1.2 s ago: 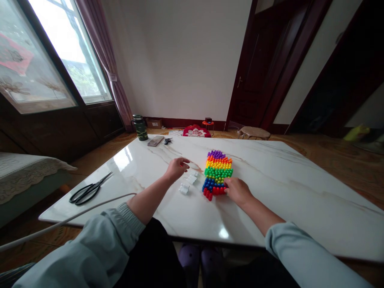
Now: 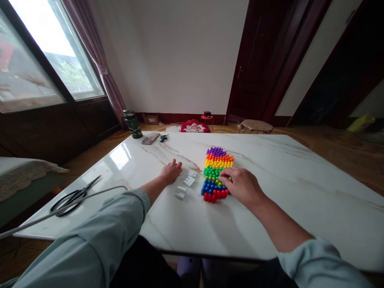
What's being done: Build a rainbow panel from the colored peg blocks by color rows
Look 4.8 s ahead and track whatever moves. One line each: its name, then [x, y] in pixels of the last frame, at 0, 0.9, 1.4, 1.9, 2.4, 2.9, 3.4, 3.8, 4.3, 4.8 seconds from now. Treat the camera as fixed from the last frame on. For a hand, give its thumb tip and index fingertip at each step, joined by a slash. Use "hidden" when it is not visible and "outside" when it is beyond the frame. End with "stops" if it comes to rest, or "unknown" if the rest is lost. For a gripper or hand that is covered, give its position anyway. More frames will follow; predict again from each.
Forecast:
red peg block: hidden [239, 177] [236, 195] [232, 194] stops
red peg block: [178, 165] [188, 168] [195, 171] [199, 170] [217, 182] [222, 198] [219, 198] stops
bunch of white peg blocks: [187, 184] [187, 184] [187, 184] [187, 184] [187, 184] [187, 184] [187, 184] [187, 184] [195, 173] [173, 188]
left hand: [181, 170]/[181, 168] [235, 173]/[231, 164] [199, 156]/[201, 161] [202, 162]/[204, 162] [222, 191]/[221, 168] [202, 174]/[203, 163] [162, 163]/[163, 156] [183, 208]/[183, 186] [196, 182]/[201, 179] [187, 191]/[185, 184]
right hand: [221, 177]/[220, 180] [228, 179]/[229, 174] [237, 195]/[235, 196] [237, 198]/[237, 199] [220, 182]/[217, 179] [227, 200]/[224, 202] [257, 190]/[255, 184] [256, 200]/[252, 192] stops

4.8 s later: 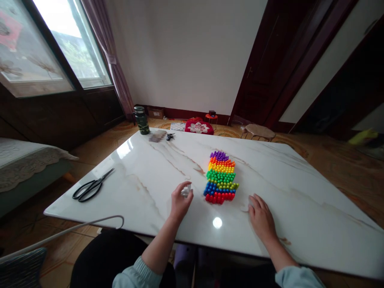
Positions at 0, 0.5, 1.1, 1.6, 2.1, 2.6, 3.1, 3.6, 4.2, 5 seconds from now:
bunch of white peg blocks: [186, 191] [164, 192] [169, 189] [179, 194] [183, 197] [188, 201] [186, 195] [189, 195] [193, 199] [188, 196]
white peg block: hidden hidden [181, 203] [195, 200] [199, 199] [217, 205] [232, 203] stops
white peg block: hidden hidden hidden hidden hidden hidden hidden hidden [199, 201] [230, 196]
left hand: [192, 191]/[190, 185] [167, 183]/[173, 177] [172, 184]/[176, 178] [192, 195]/[194, 190] [197, 198]/[198, 197] [203, 201]/[203, 200] [197, 192]/[197, 195] [192, 195]/[196, 189] [197, 194]/[198, 190] [198, 193]/[197, 191]
right hand: [251, 205]/[249, 197] [187, 210]/[184, 200] [186, 200]/[186, 200] [198, 194]/[196, 197] [204, 200]/[202, 198] [216, 207]/[222, 200] [228, 202]/[232, 200] [212, 210]/[211, 207] [198, 204]/[196, 197] [233, 195]/[231, 194]

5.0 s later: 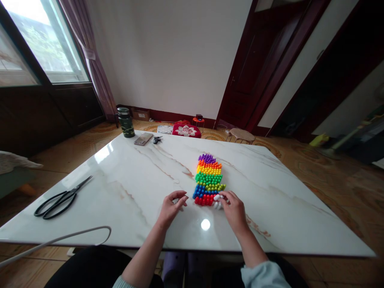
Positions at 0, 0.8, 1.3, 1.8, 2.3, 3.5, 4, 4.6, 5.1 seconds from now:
bunch of white peg blocks: [178, 201] [176, 204] [176, 203] [174, 204] [172, 203] [171, 203] [170, 203] [228, 213] [222, 210]
white peg block: [217, 205] [217, 205] [224, 206] [229, 206] [233, 203] hidden hidden hidden hidden
white peg block: [218, 198] [217, 202] [217, 202] [217, 202] [219, 211] [216, 201] stops
left hand: [187, 196]/[186, 194] [172, 193]/[182, 188] [174, 190]/[183, 190] [172, 189]/[182, 189] [164, 188]/[179, 187] stops
right hand: [221, 196]/[219, 195] [177, 208]/[171, 194] [215, 206]/[214, 203] [229, 206]/[225, 200] [220, 211]/[217, 208] [221, 204]/[222, 198] [174, 208]/[167, 197] [222, 210]/[227, 212] [223, 212]/[220, 209]

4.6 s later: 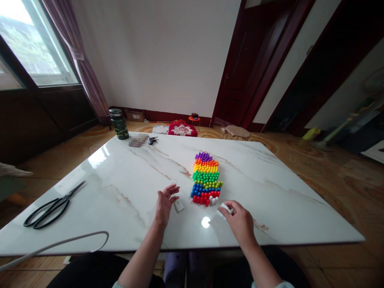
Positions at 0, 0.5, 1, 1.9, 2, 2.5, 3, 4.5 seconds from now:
bunch of white peg blocks: [226, 210] [220, 207] [216, 203] stops
white peg block: [178, 206] [178, 206] [178, 206] [175, 206] [177, 207] [203, 214] [224, 202] hidden
right hand: [220, 207]/[225, 209] [221, 210]/[218, 206] [213, 217]/[207, 213] [180, 215]/[174, 202] [182, 214]/[176, 203] [203, 214]/[203, 212] [227, 202]/[223, 197] [213, 197]/[211, 195]

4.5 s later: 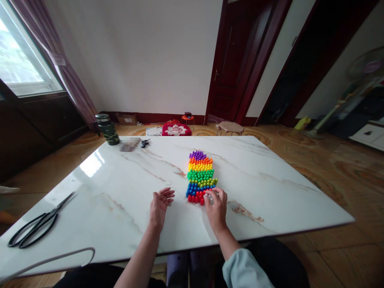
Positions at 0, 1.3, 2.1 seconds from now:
left hand: [155, 192]/[169, 189] [154, 192]/[169, 189] [185, 241]/[188, 225]
right hand: [207, 195]/[206, 193] [202, 211]/[198, 202] [196, 226]/[198, 235]

